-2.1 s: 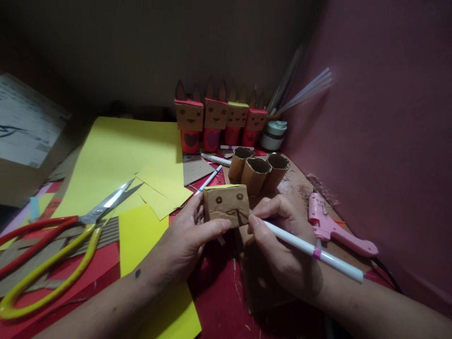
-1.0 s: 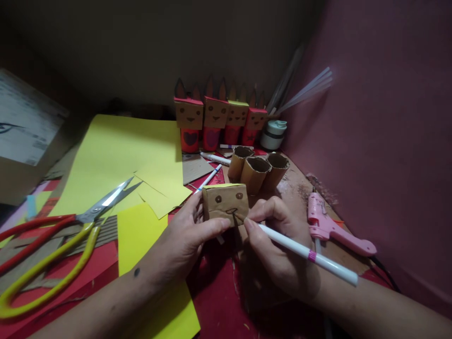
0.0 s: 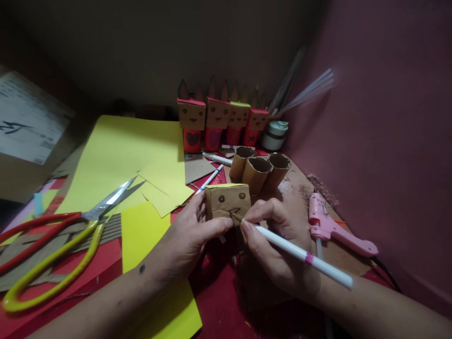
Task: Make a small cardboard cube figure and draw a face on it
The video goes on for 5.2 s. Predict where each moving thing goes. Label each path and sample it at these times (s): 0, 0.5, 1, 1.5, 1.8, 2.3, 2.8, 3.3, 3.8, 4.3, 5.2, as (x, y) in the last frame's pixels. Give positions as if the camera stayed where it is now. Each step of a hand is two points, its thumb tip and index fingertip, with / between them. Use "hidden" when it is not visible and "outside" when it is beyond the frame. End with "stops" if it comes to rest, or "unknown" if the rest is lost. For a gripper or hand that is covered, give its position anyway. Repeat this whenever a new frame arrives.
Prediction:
white double-ended marker: (292, 249) (289, 247) (293, 247) (299, 241) (295, 241) (292, 244) (290, 245) (289, 245) (294, 243) stops
white marker cap (pink end): (333, 272) (327, 270) (333, 270) (339, 262) (335, 264) (332, 266) (329, 268) (329, 269) (333, 266) stops
right hand: (245, 223)/(252, 231) (244, 223)/(251, 230) (246, 224)/(255, 228) (252, 216)/(256, 221) (252, 216)/(256, 219) (248, 221)/(254, 226) (244, 221)/(251, 226) (244, 220)/(251, 225) (249, 220)/(254, 222) stops

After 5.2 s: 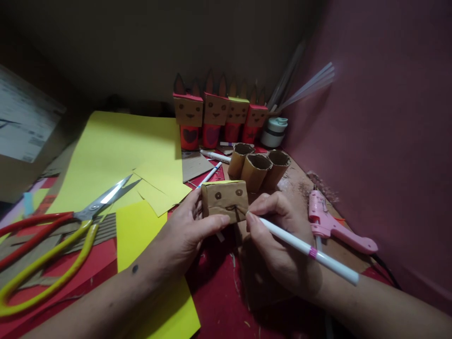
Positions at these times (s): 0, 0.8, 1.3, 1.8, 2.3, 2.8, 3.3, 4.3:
white marker cap (pink end): (337, 266) (331, 272) (336, 268) (336, 271) (337, 270) (342, 271) (344, 273) (339, 261)
right hand: (247, 217)/(255, 220) (243, 222)/(249, 224) (247, 220)/(253, 224) (246, 221)/(254, 225) (247, 220)/(254, 225) (248, 223)/(257, 228) (250, 227)/(258, 231) (255, 213)/(257, 211)

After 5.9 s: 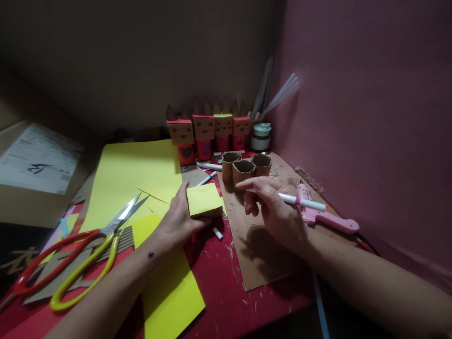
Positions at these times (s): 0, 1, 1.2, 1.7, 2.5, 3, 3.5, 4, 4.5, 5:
cardboard cube with yellow top and drawn face: (205, 202) (202, 203) (202, 203) (202, 203) (202, 203) (202, 203) (202, 203) (202, 203) (207, 204) (192, 201)
white double-ended marker: (284, 197) (269, 195) (266, 197) (254, 207) (257, 216) (253, 212) (286, 172) (261, 199) (265, 205) (277, 210)
white marker cap (brown end): (218, 233) (204, 207) (207, 207) (218, 220) (278, 241) (281, 199) (314, 155) (285, 215) (293, 215) (312, 228)
white marker cap (pink end): (313, 204) (299, 191) (296, 193) (280, 199) (234, 186) (218, 229) (219, 241) (220, 251) stops
left hand: (215, 215)/(199, 179) (215, 206)/(212, 208) (218, 209)/(215, 208) (225, 221)/(222, 224) (224, 235)/(234, 226) (224, 228)/(217, 251) (231, 240)/(219, 266) (204, 239)/(197, 245) (211, 221)/(205, 191) (199, 210)/(202, 191)
right hand: (253, 181)/(239, 188) (243, 195)/(246, 198) (240, 200)/(243, 202) (231, 211)/(236, 213) (233, 206)/(238, 221) (227, 212)/(239, 221) (255, 182)/(274, 191) (234, 200)/(235, 206) (245, 197)/(236, 193) (245, 200)/(246, 197)

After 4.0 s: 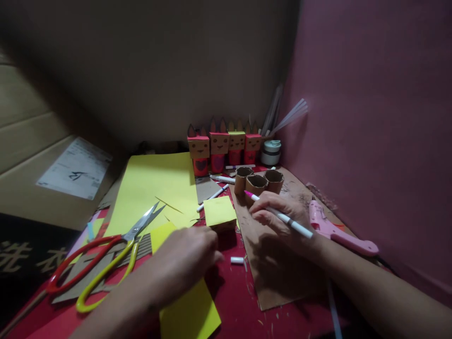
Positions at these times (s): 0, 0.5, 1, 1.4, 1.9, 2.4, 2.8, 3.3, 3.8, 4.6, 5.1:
cardboard cube with yellow top and drawn face: (220, 215) (223, 216) (213, 212) (223, 222) (214, 222) (217, 222) stops
white double-ended marker: (278, 214) (281, 219) (294, 225) (291, 230) (290, 258) (280, 254) (277, 252) (279, 252) (282, 255) (279, 251) (282, 255)
white marker cap (brown end): (302, 231) (307, 230) (327, 243) (330, 250) (327, 279) (309, 272) (304, 269) (306, 271) (309, 274) (305, 269) (309, 273)
left hand: (219, 251)/(212, 256) (225, 233)/(219, 203) (219, 221)/(219, 202) (233, 231)/(227, 207) (235, 231)/(219, 208) (236, 234)/(219, 208) stops
right hand: (252, 213)/(252, 219) (261, 211)/(252, 206) (262, 213)/(263, 211) (254, 220)/(253, 216) (244, 242)/(250, 240) (239, 239)/(244, 239) (240, 240)/(242, 241) (240, 237)/(244, 236) (246, 237)/(249, 237) stops

